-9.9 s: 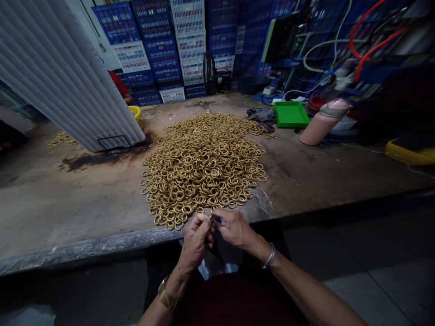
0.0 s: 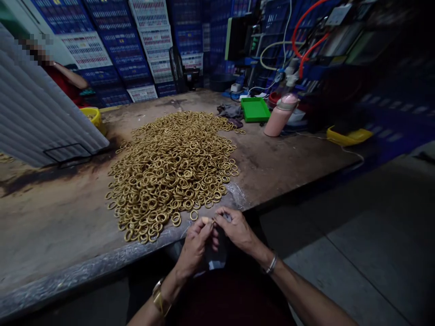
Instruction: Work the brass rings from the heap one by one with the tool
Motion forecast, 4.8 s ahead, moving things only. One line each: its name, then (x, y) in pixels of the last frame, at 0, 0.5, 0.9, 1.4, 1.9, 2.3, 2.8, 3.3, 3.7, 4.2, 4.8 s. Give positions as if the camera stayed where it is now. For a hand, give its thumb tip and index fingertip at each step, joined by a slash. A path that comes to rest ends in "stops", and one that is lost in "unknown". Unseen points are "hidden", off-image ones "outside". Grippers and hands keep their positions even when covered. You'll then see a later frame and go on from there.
small dark hand tool: (226, 217) (221, 228) (220, 219) (195, 215) (200, 212) (205, 221) (205, 224) (203, 232) (195, 235) (188, 206) (203, 203)
brass ring: (213, 222) (215, 221) (217, 230) (191, 249) hidden hidden hidden hidden hidden hidden hidden
brass ring: hidden hidden hidden hidden (195, 218) (190, 226) (191, 231) (194, 230) (185, 237) hidden hidden
left hand: (212, 222)/(215, 228) (217, 225)/(217, 231) (219, 236)/(220, 244) (189, 241)/(195, 239) (187, 230)/(189, 228) (191, 229)/(195, 232) (191, 233)/(195, 242) (195, 234)/(196, 239) (190, 237)/(192, 246) (179, 235)/(184, 236) (180, 217)/(182, 213)
right hand: (215, 215)/(216, 223) (222, 232)/(217, 233) (224, 225)/(218, 222) (194, 221)/(195, 212) (197, 215)/(198, 213) (193, 224)/(197, 226) (193, 226)/(198, 231) (199, 235)/(199, 237) (203, 233)/(198, 230) (187, 210)/(188, 203) (193, 202)/(192, 206)

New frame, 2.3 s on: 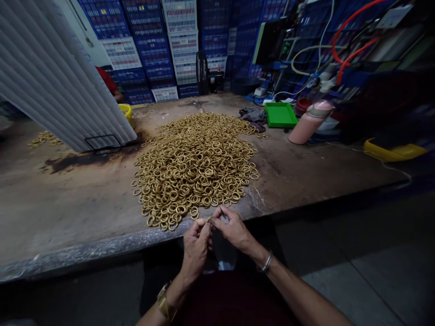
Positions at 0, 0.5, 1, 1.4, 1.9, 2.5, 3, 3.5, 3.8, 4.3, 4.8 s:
small dark hand tool: (224, 218) (224, 221) (220, 229) (211, 231) (206, 202) (222, 201) (220, 204) (219, 204) (217, 203) (209, 215) (221, 203)
brass ring: (209, 221) (210, 225) (212, 225) (204, 230) hidden hidden hidden hidden hidden hidden hidden
left hand: (210, 223)/(213, 227) (211, 227)/(214, 236) (215, 228)/(215, 234) (210, 230)/(211, 239) (199, 227)/(203, 229) (201, 210)/(201, 207) (205, 209)/(205, 208) (205, 207)/(205, 213) (207, 209)/(208, 218) (204, 210)/(204, 214) (202, 211)/(202, 216)
right hand: (213, 219)/(216, 222) (213, 221)/(216, 227) (217, 231)/(216, 233) (220, 230)/(215, 226) (205, 206)/(206, 199) (213, 198)/(211, 202) (209, 202)/(211, 209) (209, 201)/(210, 207) (207, 201)/(208, 207) (214, 218)/(209, 218) (210, 201)/(211, 207)

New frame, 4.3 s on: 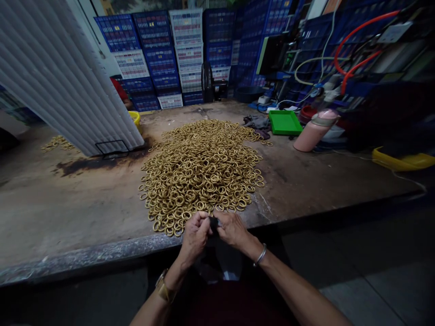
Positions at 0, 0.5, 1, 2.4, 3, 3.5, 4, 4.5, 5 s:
small dark hand tool: (215, 222) (227, 210) (220, 217) (222, 212) (223, 212) (213, 228) (220, 213) (213, 196) (221, 202)
handful of brass rings: hidden hidden hidden hidden hidden hidden (219, 244) (203, 251) hidden
brass ring: hidden (214, 215) (206, 216) (208, 224) (211, 224) (207, 223) hidden hidden hidden
left hand: (211, 217)/(210, 220) (208, 218)/(209, 222) (204, 216)/(206, 222) (206, 221)/(206, 219) (209, 224)/(209, 227) (208, 225)/(207, 226) (215, 240)/(215, 244) (204, 233)/(208, 232) (206, 216)/(207, 215)
right hand: (219, 225)/(214, 225) (216, 207)/(216, 214) (209, 216)/(208, 219) (210, 214)/(212, 220) (212, 213)/(214, 221) (217, 231)/(211, 231) (222, 217)/(217, 213) (216, 201)/(214, 195) (215, 202)/(214, 203)

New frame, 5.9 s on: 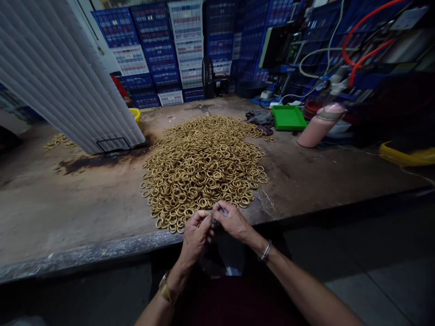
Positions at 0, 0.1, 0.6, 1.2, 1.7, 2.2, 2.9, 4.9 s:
small dark hand tool: (224, 212) (224, 212) (226, 212) (220, 216) (222, 207) (230, 206) (225, 209) (224, 199)
handful of brass rings: hidden hidden hidden hidden (208, 245) (207, 238) (202, 229) (205, 235)
brass ring: hidden hidden hidden hidden hidden (220, 208) (213, 218) hidden
left hand: (212, 216)/(212, 218) (211, 216)/(213, 221) (211, 218)/(213, 223) (215, 225)/(214, 232) (211, 229)/(214, 227) (212, 219)/(213, 219) (213, 220)/(214, 220) (203, 215)/(212, 224)
right hand: (211, 211)/(215, 215) (211, 211)/(215, 216) (216, 210)/(215, 215) (221, 221)/(215, 217) (223, 210)/(222, 206) (223, 208)/(223, 211) (214, 213)/(218, 220) (222, 199)/(217, 195)

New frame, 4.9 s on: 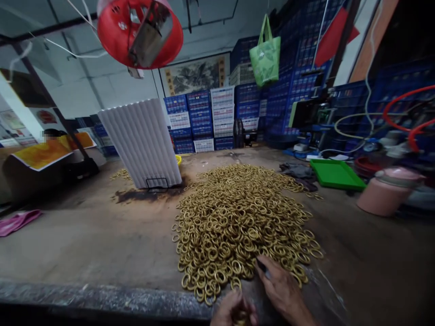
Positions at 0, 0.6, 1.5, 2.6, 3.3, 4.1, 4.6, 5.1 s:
small dark hand tool: (262, 267) (263, 290) (263, 291) (241, 266) (244, 263) (261, 281) (261, 283) (254, 297)
handful of brass rings: (241, 317) hidden hidden outside (225, 317) (228, 291) (241, 323) (228, 299)
brass ring: hidden (244, 282) (245, 295) hidden hidden hidden hidden hidden
left hand: (238, 283)/(249, 302) (244, 281)/(245, 286) (246, 295)/(247, 307) (236, 300)/(239, 312) (230, 286)/(231, 292) (242, 281)/(243, 290) (245, 287)/(246, 298) (241, 288)/(240, 299)
right hand: (259, 265)/(252, 258) (253, 290)/(248, 290) (248, 283)/(248, 292) (242, 274)/(240, 265) (242, 266)/(239, 260) (247, 278)/(247, 284) (247, 279)/(247, 288) (248, 296)/(247, 303)

